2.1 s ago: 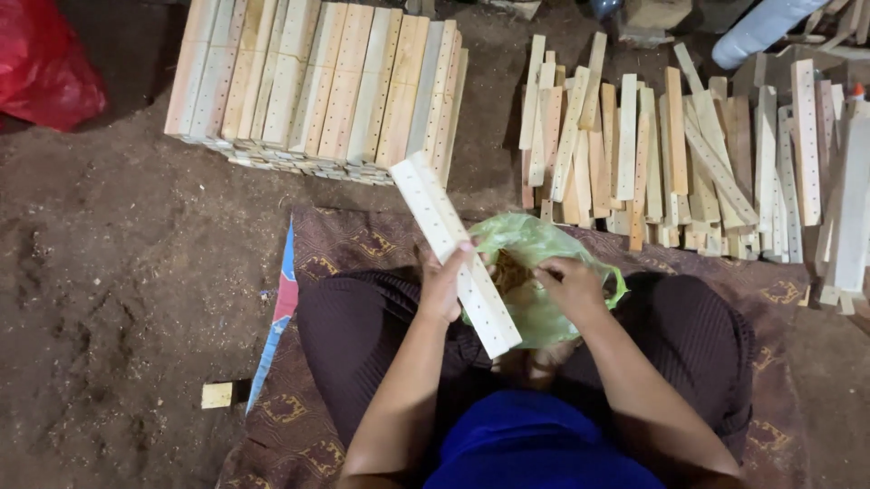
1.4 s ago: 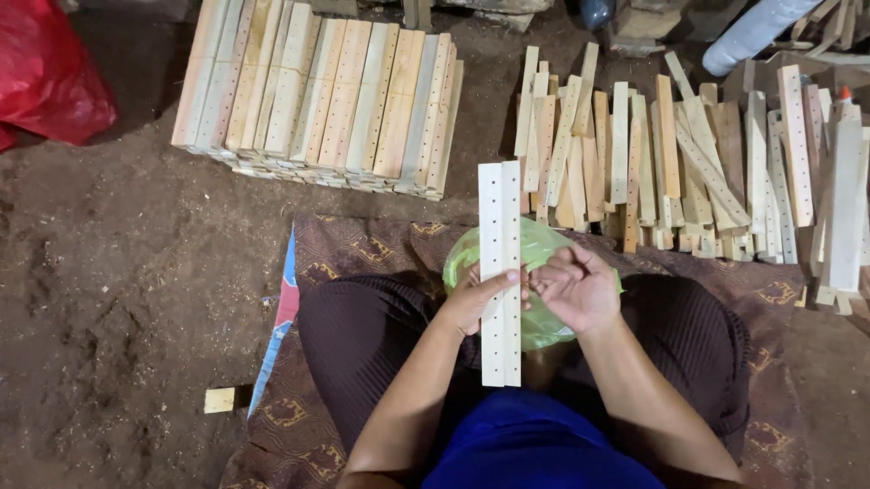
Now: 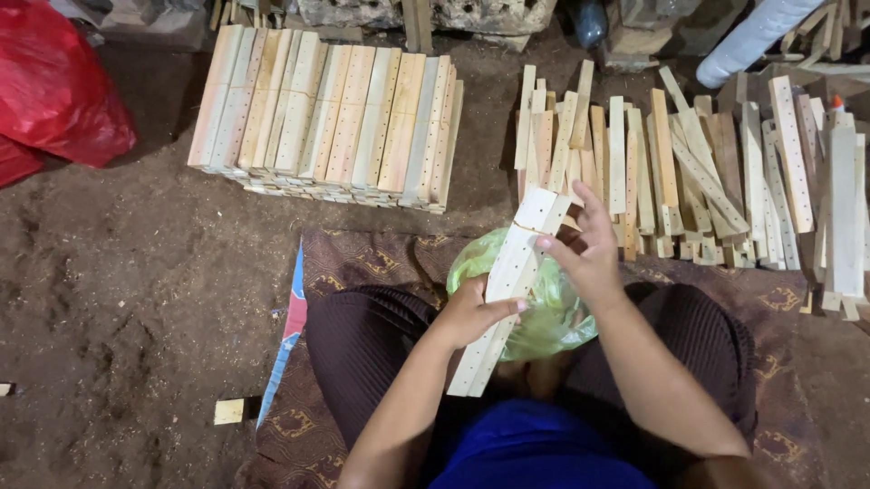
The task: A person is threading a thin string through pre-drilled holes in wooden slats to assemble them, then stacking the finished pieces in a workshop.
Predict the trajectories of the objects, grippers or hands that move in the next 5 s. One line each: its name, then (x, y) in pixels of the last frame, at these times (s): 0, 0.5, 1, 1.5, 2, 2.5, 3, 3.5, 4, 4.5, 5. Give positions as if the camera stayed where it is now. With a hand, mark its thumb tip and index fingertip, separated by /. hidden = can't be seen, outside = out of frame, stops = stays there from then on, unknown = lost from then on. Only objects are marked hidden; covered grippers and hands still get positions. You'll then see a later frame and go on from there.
bundle of pale drilled wooden slats: (508, 289) (491, 283) (507, 276) (504, 295) (546, 261) (556, 260) (540, 242) (519, 235) (545, 242) stops
thin yellow rubber band: (530, 230) (523, 231) (539, 237) (525, 227) (553, 214) (582, 201) (549, 193) (521, 204) (558, 222) (547, 238) (547, 236)
left hand: (518, 307)/(511, 300) (507, 288)/(499, 289) (524, 294)/(508, 298) (514, 327)/(506, 310) (533, 332)/(522, 311) (532, 352)/(523, 340) (536, 336)/(525, 335) (525, 323)/(520, 311) (461, 283)/(463, 298) (459, 287)/(467, 307) (468, 291)/(478, 309)
right hand: (537, 242)/(573, 188) (532, 253)/(531, 266) (570, 206)/(570, 172) (525, 224)/(525, 214) (605, 164)/(584, 156) (639, 138)/(591, 142) (530, 230)/(515, 229) (513, 237)/(496, 238) (580, 194)/(564, 195) (580, 204)/(540, 207) (580, 220)/(537, 223)

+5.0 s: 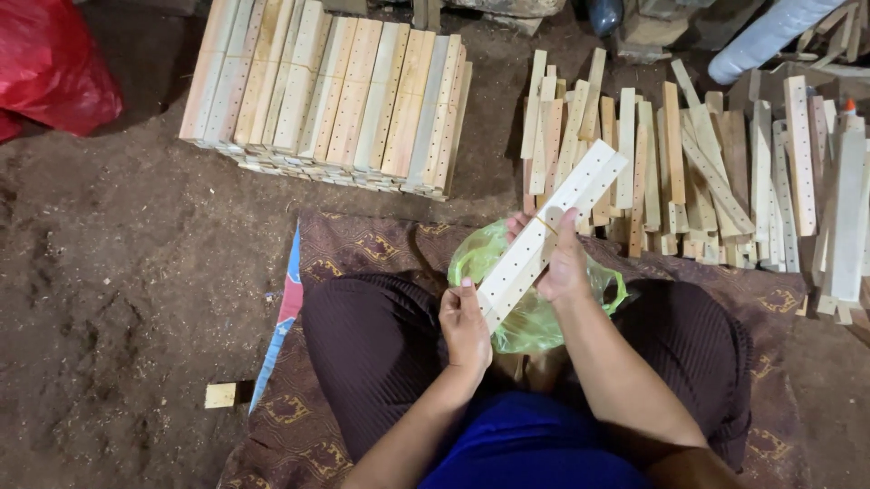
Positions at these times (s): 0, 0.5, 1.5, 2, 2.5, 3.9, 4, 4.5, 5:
bundle of pale drilled wooden slats: (546, 238) (526, 234) (331, 98) (324, 88) (316, 76) stops
tan drilled wooden slat: hidden hidden hidden hidden hidden hidden hidden (614, 168) (507, 199)
thin yellow rubber band: (548, 225) (530, 222) (332, 84) (326, 75) (317, 72) hidden hidden hidden hidden
green plastic bag of rubber bands: (530, 287) (530, 287) (530, 287) (530, 287) (530, 287) (529, 270) (527, 271) (526, 270) (521, 278)
left hand: (465, 280)/(475, 298) (454, 280)/(463, 299) (316, 167)/(309, 174) (312, 155)/(303, 167) (357, 183)/(354, 192) (515, 234)/(511, 210) (533, 245)/(527, 232) (554, 234)/(548, 227) (527, 201)/(527, 207)
right hand: (582, 211)/(538, 212) (547, 218)/(550, 232) (338, 108)/(357, 85) (324, 99)/(325, 83) (333, 109)/(326, 84) (594, 199)/(604, 190) (595, 196)/(602, 191) (633, 200)/(629, 198) (562, 245)/(561, 243)

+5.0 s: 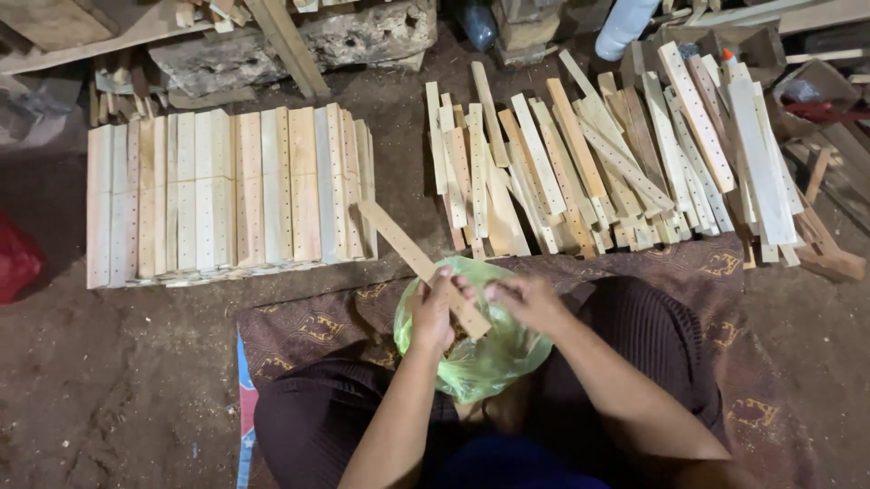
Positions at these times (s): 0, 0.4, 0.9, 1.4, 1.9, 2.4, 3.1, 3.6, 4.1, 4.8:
tan drilled wooden slat: (424, 269) (429, 299) (423, 315) (448, 306) (450, 278) (440, 281) (423, 281) (420, 279) (416, 288) (426, 264)
white drilled wooden slat: (538, 153) (538, 153) (538, 153) (525, 160) (518, 208) (450, 262) (434, 268) (409, 272) (411, 287) (423, 266)
left hand: (444, 266)/(449, 269) (440, 308)/(452, 310) (433, 321)/(436, 324) (455, 315)/(463, 325) (461, 298)/(456, 288) (446, 291)/(459, 287) (456, 305)/(450, 303) (451, 300)/(438, 287) (435, 297)/(453, 311) (458, 275)/(461, 301)
right hand: (497, 296)/(497, 291) (530, 248)/(560, 232) (570, 208)/(574, 221) (532, 243)/(533, 240) (533, 275)/(534, 276) (478, 343)/(480, 344) (470, 366)/(467, 358) (463, 353)/(458, 357) (462, 350)/(459, 361) (555, 230)/(577, 193)

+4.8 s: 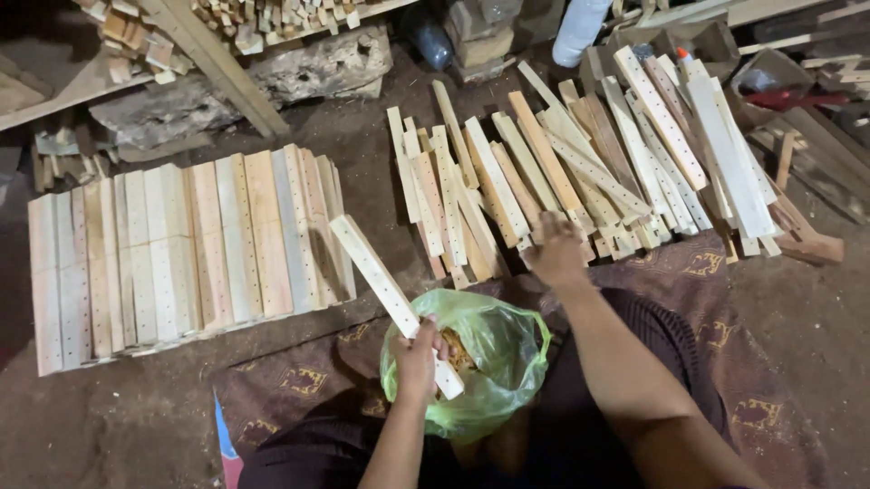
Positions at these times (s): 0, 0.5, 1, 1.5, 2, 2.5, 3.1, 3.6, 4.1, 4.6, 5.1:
tan drilled wooden slat: (397, 307) (423, 313) (422, 312) (426, 316) (435, 306) (432, 273) (439, 288) (424, 309) (366, 366) (369, 378) (369, 379)
white drilled wooden slat: (396, 306) (423, 310) (422, 309) (426, 313) (435, 304) (432, 270) (439, 286) (423, 308) (366, 364) (367, 379) (367, 381)
cream drilled wooden slat: (527, 170) (527, 170) (527, 170) (526, 194) (528, 207) (450, 253) (454, 279) (441, 292) (389, 337) (392, 343) (392, 349)
pinkish drilled wooden slat: hidden hidden hidden hidden hidden (545, 204) (554, 214) (482, 247) (376, 357) (375, 368) (375, 376)
brown drilled wooden slat: (523, 197) (425, 239) (411, 254) stops
orange wooden slat: (545, 151) (545, 151) (518, 154) (474, 161) stops
left hand: (432, 314)/(437, 342) (454, 325)/(453, 328) (454, 324)/(455, 326) (459, 329)/(459, 332) (462, 318)/(464, 320) (457, 286)/(453, 294) (473, 302)/(465, 305) (458, 317)/(454, 320) (409, 380)/(409, 367) (414, 408)/(415, 390) (410, 399)/(405, 393)
right hand: (527, 250)/(544, 211) (464, 263)/(461, 250) (532, 230)/(522, 216) (559, 230)/(560, 226) (540, 236)/(541, 238) (479, 306)/(481, 303) (583, 259)/(591, 250) (506, 360)/(510, 332) (451, 462)/(452, 417) (449, 450)/(434, 427) (450, 452)/(437, 445)

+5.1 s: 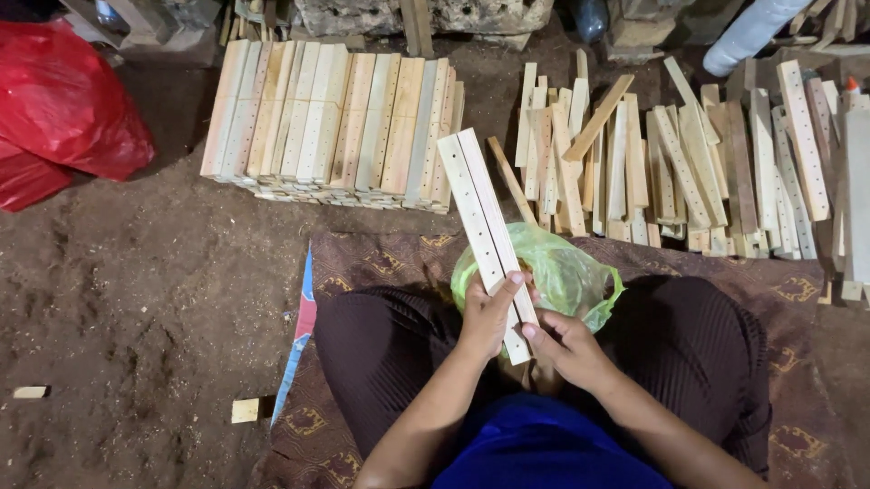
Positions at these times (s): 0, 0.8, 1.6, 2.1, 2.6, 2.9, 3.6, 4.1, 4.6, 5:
tan drilled wooden slat: (484, 250) (471, 255) (444, 266) (435, 271) (467, 274) (479, 276) (478, 274) (482, 276) (494, 278) (536, 305)
white drilled wooden slat: (484, 249) (471, 255) (443, 269) (433, 272) (464, 274) (477, 276) (476, 274) (481, 275) (493, 278) (535, 304)
cream drilled wooden slat: (498, 244) (484, 250) (451, 260) (442, 264) (479, 270) (491, 273) (490, 270) (494, 273) (504, 278) (541, 310)
pinkish drilled wooden slat: (502, 239) (489, 245) (454, 254) (445, 259) (480, 267) (495, 270) (494, 268) (498, 271) (507, 277) (544, 311)
thin yellow rubber band: hidden hidden hidden hidden (531, 285) (522, 281) (514, 289) (513, 290) (540, 272) (589, 247)
left hand: (522, 270)/(511, 271) (508, 266)/(496, 269) (474, 258)/(467, 256) (459, 263)/(453, 265) (498, 279)/(492, 276) (510, 287)/(504, 280) (508, 287)/(500, 277) (509, 292)/(498, 289) (518, 299)/(507, 300) (529, 341)/(521, 337)
right hand: (530, 334)/(518, 328) (508, 335)/(504, 330) (566, 276)/(514, 283) (528, 288)/(532, 289) (534, 284)/(536, 280) (530, 286)/(529, 277) (513, 288)/(514, 289) (515, 285)/(514, 296) (547, 265)/(543, 240) (587, 254)/(615, 206)

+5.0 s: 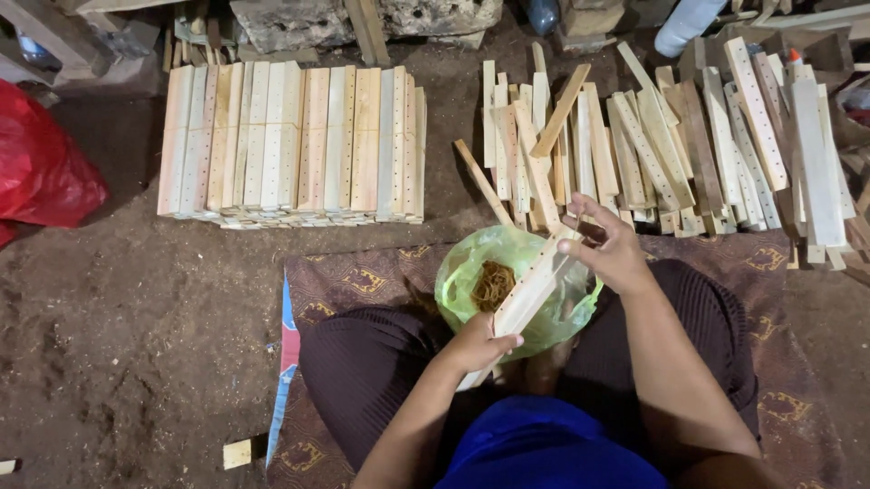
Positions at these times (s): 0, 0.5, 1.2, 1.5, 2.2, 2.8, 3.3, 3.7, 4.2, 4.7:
tan drilled wooden slat: (515, 306) (522, 305) (487, 290) (475, 275) (481, 296) (520, 281) (510, 279) stops
white drilled wooden slat: (514, 304) (520, 304) (485, 290) (473, 275) (479, 297) (519, 281) (509, 279) stops
cream drilled wooden slat: (521, 310) (527, 310) (496, 290) (484, 274) (490, 298) (530, 288) (521, 283) stops
pinkish drilled wooden slat: (523, 311) (530, 312) (499, 290) (487, 274) (493, 298) (533, 289) (524, 284) stops
thin yellow rubber band: (559, 240) (563, 250) (500, 230) (481, 239) (497, 241) (556, 234) (536, 226) (534, 225) (527, 239) (518, 258)
left hand: (513, 342)/(505, 339) (515, 348)/(502, 343) (503, 310)/(496, 310) (500, 290)/(498, 285) (499, 329)/(501, 323) (495, 350)/(492, 339) (500, 345)/(494, 336) (507, 346)/(502, 339) (514, 345)/(506, 338) (517, 339)/(510, 336)
right hand: (557, 248)/(578, 197) (552, 272)/(550, 248) (515, 253)/(527, 252) (554, 209)/(550, 214) (491, 196)/(500, 185) (563, 184)/(568, 187) (538, 211)/(521, 222) (547, 198)/(532, 204) (545, 198)/(522, 214) (531, 213)/(512, 226)

